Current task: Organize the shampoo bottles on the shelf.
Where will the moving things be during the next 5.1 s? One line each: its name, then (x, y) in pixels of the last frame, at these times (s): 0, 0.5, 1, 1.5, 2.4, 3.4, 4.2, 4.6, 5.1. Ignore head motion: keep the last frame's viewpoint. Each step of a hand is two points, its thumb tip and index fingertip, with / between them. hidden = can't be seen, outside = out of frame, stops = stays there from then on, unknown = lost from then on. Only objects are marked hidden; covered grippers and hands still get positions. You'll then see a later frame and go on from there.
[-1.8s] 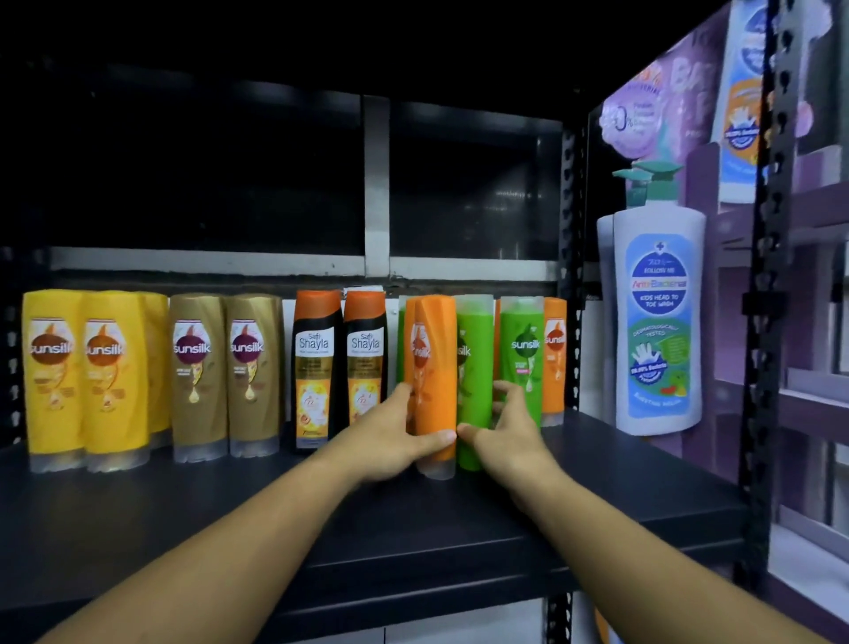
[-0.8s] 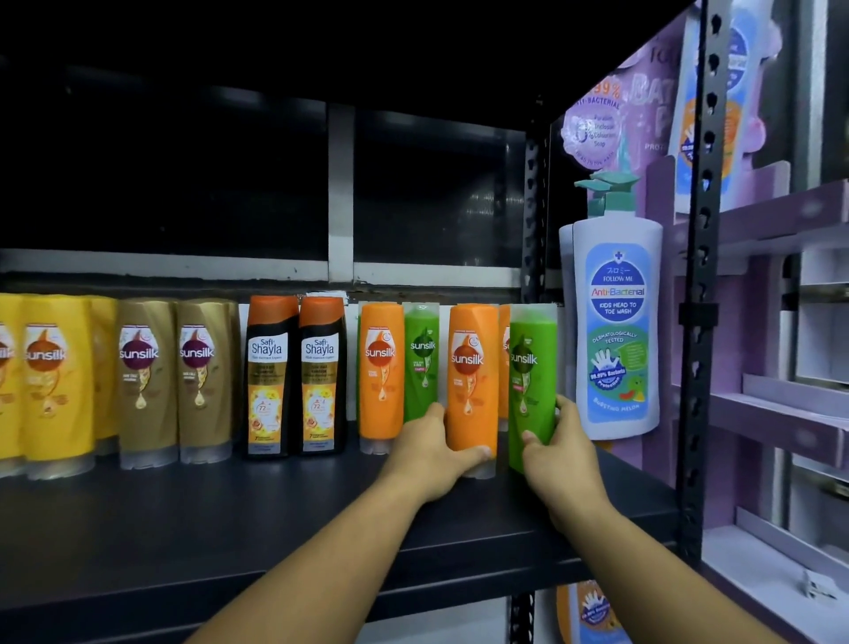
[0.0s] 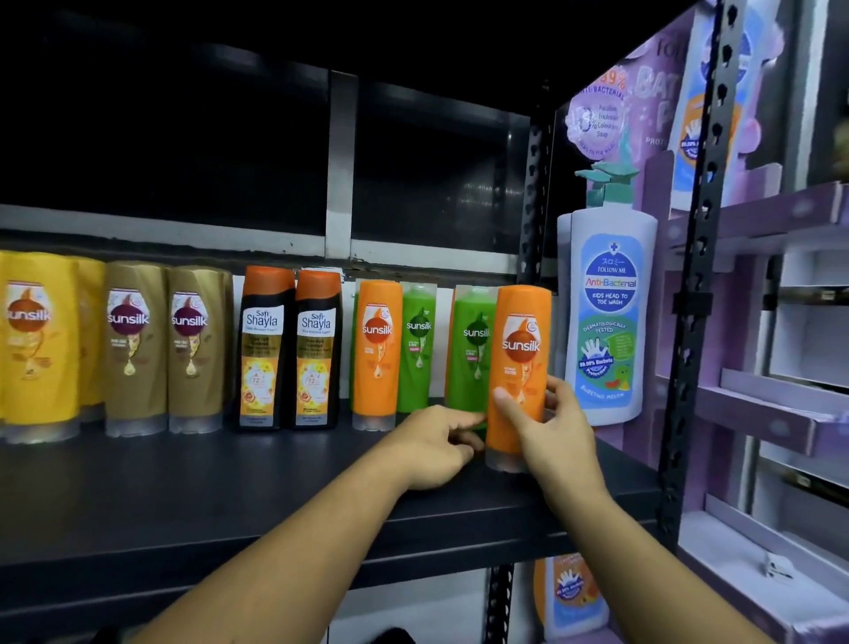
orange Sunsilk bottle: (519, 376) (558, 374) (555, 372) (561, 372) hidden hidden hidden hidden hidden
green Sunsilk bottle: (520, 368) (510, 370) (510, 370) (510, 370) (510, 370) (510, 370) (436, 369) (396, 362) (386, 357)
orange Sunsilk bottle: (375, 355) (375, 355) (381, 348) (407, 360) (565, 375) stops
left hand: (469, 446)/(490, 413) (427, 407)/(427, 396) (400, 374)/(363, 350) (427, 391)/(397, 359) (466, 454)/(477, 448) (501, 393)/(488, 370) (456, 406)/(422, 344) (413, 394)/(384, 357) (393, 386)/(368, 351)
right hand: (498, 388)/(525, 382) (535, 400)/(577, 380) (534, 415)/(572, 383) (552, 401)/(591, 380) (540, 406)/(601, 373) (428, 475)/(435, 444) (445, 477)/(443, 460) (438, 403)/(496, 363) (455, 402)/(486, 361)

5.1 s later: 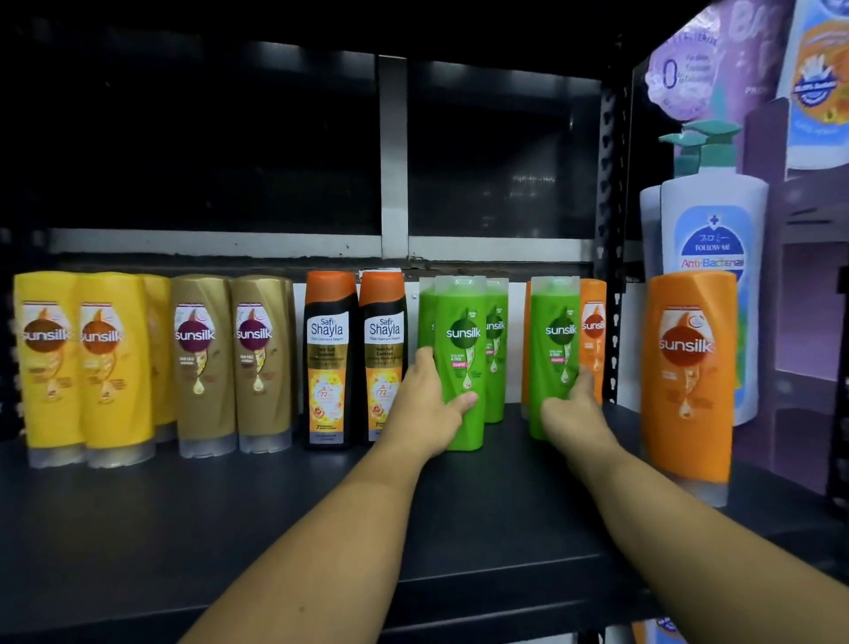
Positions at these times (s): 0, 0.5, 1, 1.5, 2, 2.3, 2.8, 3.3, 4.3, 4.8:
orange Sunsilk bottle: hidden hidden hidden hidden hidden hidden hidden (697, 372) (630, 360) (609, 356)
orange Sunsilk bottle: (688, 385) (688, 385) (688, 385) (688, 385) (688, 385) (688, 385) (688, 385) (631, 375) (575, 359) (560, 356)
green Sunsilk bottle: (553, 357) (526, 357) (505, 357) (496, 356) stops
left hand: (471, 395)/(440, 356) (452, 411)/(434, 378) (436, 408)/(426, 375) (427, 398)/(423, 357) (505, 444)/(497, 442) (533, 471)/(533, 448) (640, 435)/(635, 416) (659, 419)/(612, 345) (589, 404)/(552, 355) (567, 410)/(543, 372)
right hand: (542, 410)/(572, 362) (526, 411)/(551, 370) (506, 413)/(524, 369) (503, 412)/(517, 371) (513, 441)/(515, 405) (588, 495)/(561, 465) (689, 428)/(741, 397) (699, 384)/(728, 364) (610, 397)/(624, 379) (597, 395)/(613, 370)

